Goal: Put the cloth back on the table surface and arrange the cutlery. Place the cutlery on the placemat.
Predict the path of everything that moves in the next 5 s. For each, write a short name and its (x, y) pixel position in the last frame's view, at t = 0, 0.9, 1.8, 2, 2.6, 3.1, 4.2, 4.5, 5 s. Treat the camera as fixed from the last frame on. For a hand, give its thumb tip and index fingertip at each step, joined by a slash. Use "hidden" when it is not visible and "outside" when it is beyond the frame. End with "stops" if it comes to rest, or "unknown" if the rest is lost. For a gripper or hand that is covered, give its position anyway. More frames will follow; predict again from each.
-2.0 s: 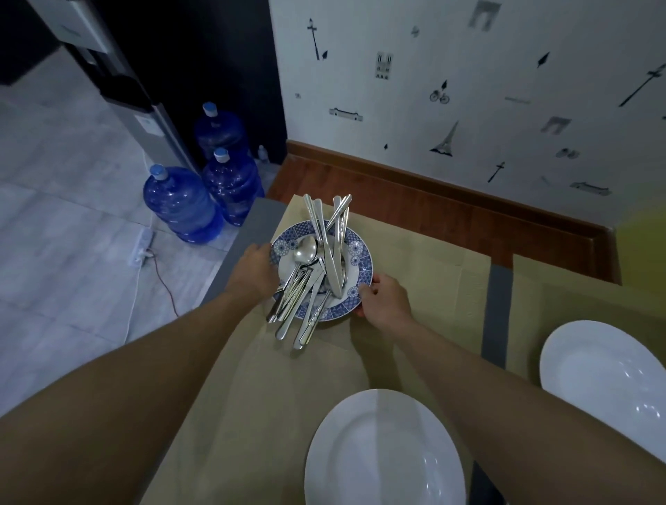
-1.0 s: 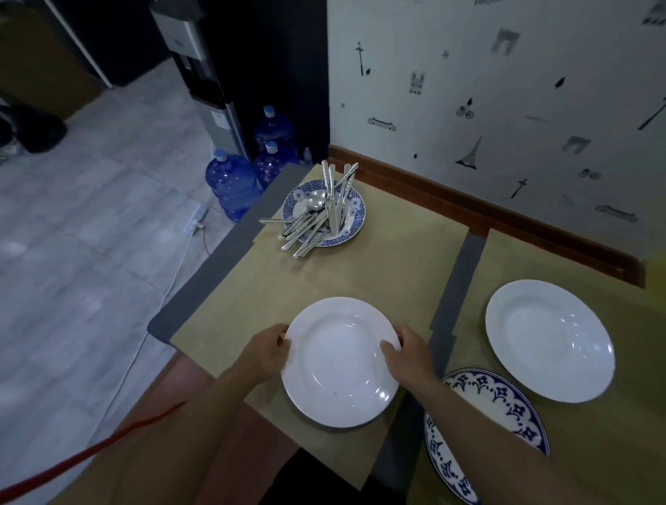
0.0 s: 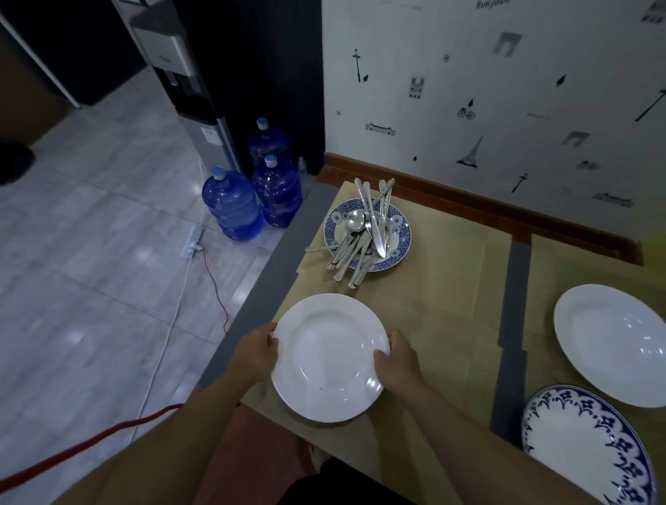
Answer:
large white plate: (330, 357) (339, 336) stops
white deep plate: (616, 345) (616, 345) (606, 344) (604, 337) (616, 311) stops
plate with navy ornamental border: (586, 450) (586, 450) (586, 450) (586, 450) (586, 450) (586, 450) (597, 478) (588, 492) (588, 492)
left hand: (276, 335)/(281, 330) (382, 317)/(378, 289) (569, 335)/(559, 312) (555, 326)/(555, 309) (570, 307)/(563, 291) (562, 367)/(543, 356) (601, 416)/(587, 410) (584, 363)/(564, 334) (503, 297)/(484, 270)
right hand: (382, 352)/(378, 335) (451, 338)/(474, 326) outside outside outside (648, 420)/(658, 416) outside (650, 403)/outside (546, 314)/(567, 295)

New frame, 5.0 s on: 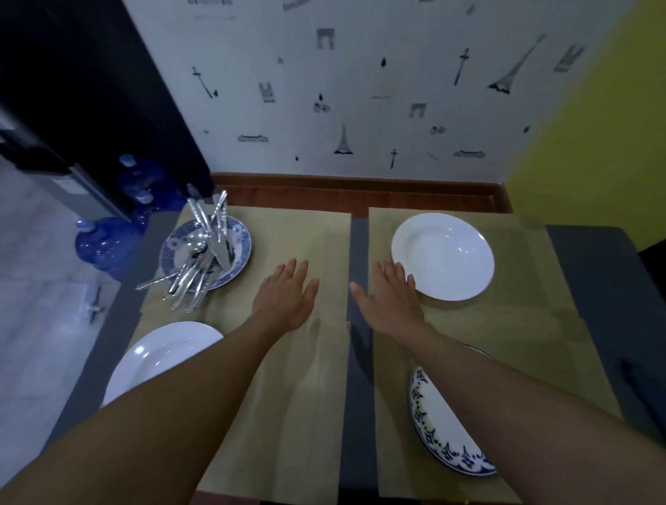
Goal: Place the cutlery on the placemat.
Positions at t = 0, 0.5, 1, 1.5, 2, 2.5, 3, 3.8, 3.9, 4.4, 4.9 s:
left hand: (316, 278)/(304, 257) (233, 267)/(228, 257) (183, 257)/(181, 264) (181, 256)/(182, 256) (184, 257)/(186, 259) (184, 258)/(182, 256) stops
right hand: (354, 281)/(378, 257) (275, 265)/(298, 248) (240, 248)/(247, 247) (213, 252)/(218, 254) (232, 245)/(231, 247) (227, 251)/(232, 246) (207, 269)/(222, 250) (203, 290)/(195, 288) (209, 282)/(200, 285) (199, 242)/(218, 242) (219, 244)/(226, 241)

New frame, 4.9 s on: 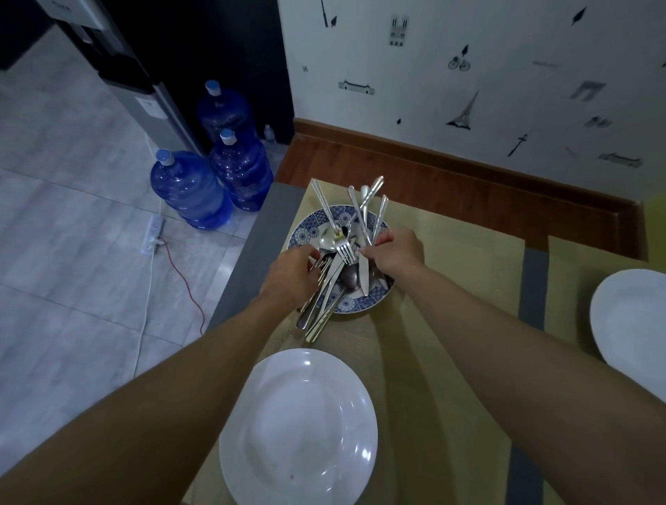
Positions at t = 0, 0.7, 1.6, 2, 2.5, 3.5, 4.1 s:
silver fork: (331, 221) (331, 221) (338, 208) (327, 196) (412, 278) (458, 313) (472, 322)
silver spoon: hidden (365, 220) (365, 215) (391, 198) (446, 289) (488, 327) (501, 332)
left hand: (316, 267)/(317, 258) (317, 261)/(316, 254) (347, 218)/(343, 222) (329, 208)/(329, 209) (412, 275)/(411, 276) (458, 332)/(465, 290) (471, 342)/(478, 300)
right hand: (360, 250)/(371, 251) (372, 233)/(378, 235) (379, 195)/(385, 195) (411, 174)/(408, 178) (459, 258)/(452, 274) (472, 341)/(498, 299) (491, 351)/(502, 303)

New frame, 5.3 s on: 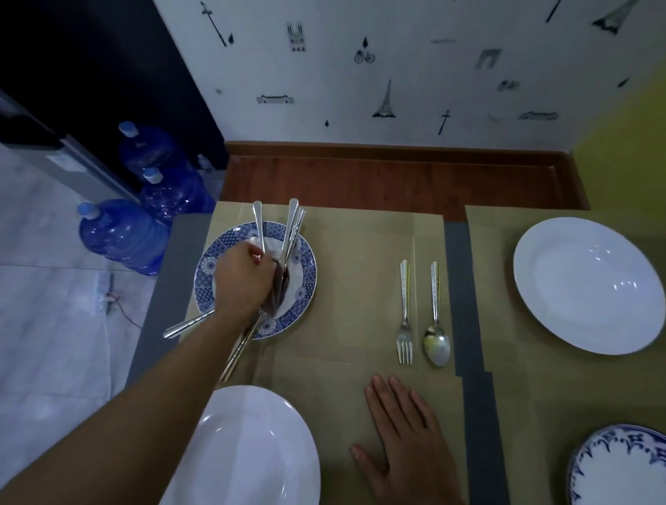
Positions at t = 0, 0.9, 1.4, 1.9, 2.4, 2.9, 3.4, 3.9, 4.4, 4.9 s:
silver table knife: (262, 250) (367, 272) (365, 288) (377, 300) stops
left hand: (267, 250)/(263, 260) (373, 271)/(365, 269) (375, 298)/(352, 285) (376, 338)/(378, 270) (373, 340)/(380, 273) (375, 336)/(381, 271) (373, 338)/(382, 271) (374, 338)/(381, 271) (373, 338)/(381, 271) (373, 338)/(375, 270)

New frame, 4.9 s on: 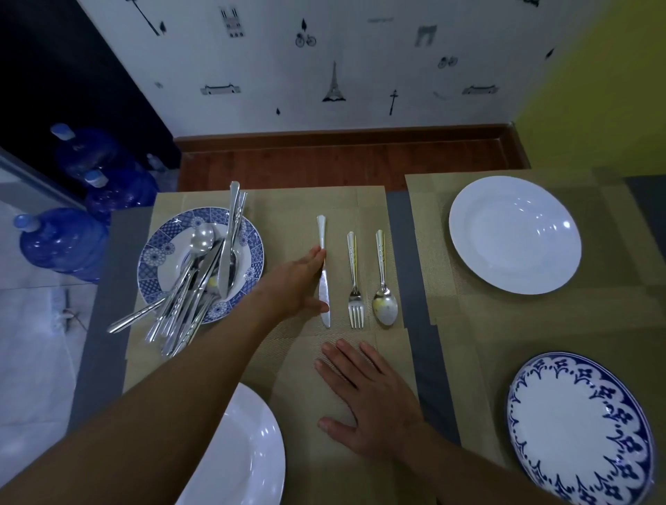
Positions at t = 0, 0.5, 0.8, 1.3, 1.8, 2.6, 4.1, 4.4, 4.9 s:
left hand: (326, 309)/(322, 244) (357, 309)/(360, 247) (347, 308)/(340, 240) (365, 309)/(368, 236) (388, 308)/(388, 246) (295, 273)/(280, 243) (165, 281)/(167, 281) (166, 286)/(167, 288) (165, 286)/(169, 289)
right hand: (322, 415)/(321, 356) (322, 414)/(321, 356) (322, 415)/(321, 356) (321, 415)/(320, 357) (322, 414)/(322, 355) (319, 405)/(315, 362) (232, 264)/(227, 260) (233, 264)/(226, 262) (204, 299)/(220, 308)

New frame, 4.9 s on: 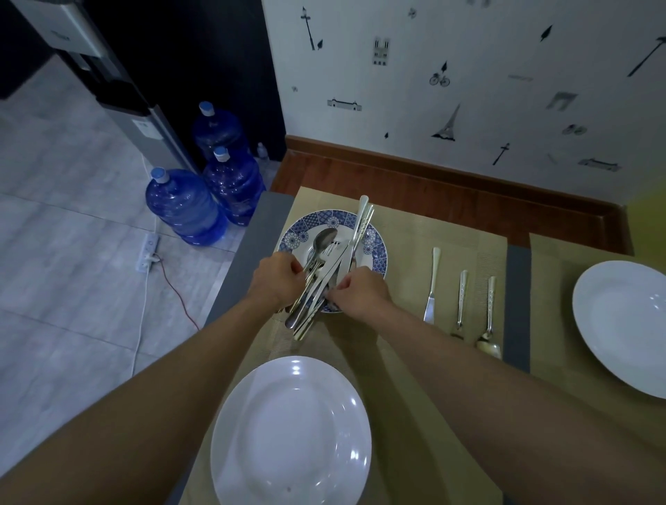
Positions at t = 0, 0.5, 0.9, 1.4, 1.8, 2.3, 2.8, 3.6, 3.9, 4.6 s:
silver spoon: (310, 260) (347, 267) (358, 277) (391, 305) (458, 424) outside outside outside outside outside
silver fork: hidden hidden (310, 269) (346, 283) (426, 409) outside outside outside stops
left hand: (299, 269)/(298, 272) (326, 273)/(327, 271) (310, 272)/(305, 281) (347, 284)/(349, 289) (426, 413)/(425, 421) outside outside/(458, 458) outside/(457, 467) (440, 472)/(434, 439) (342, 316)/(340, 314)
right hand: (326, 291)/(337, 303) (343, 260)/(343, 266) (354, 271)/(358, 273) (390, 295)/(389, 294) (462, 423)/(457, 428) outside outside/(489, 469) outside/(478, 482) (488, 504)/(475, 460) (381, 378)/(374, 339)

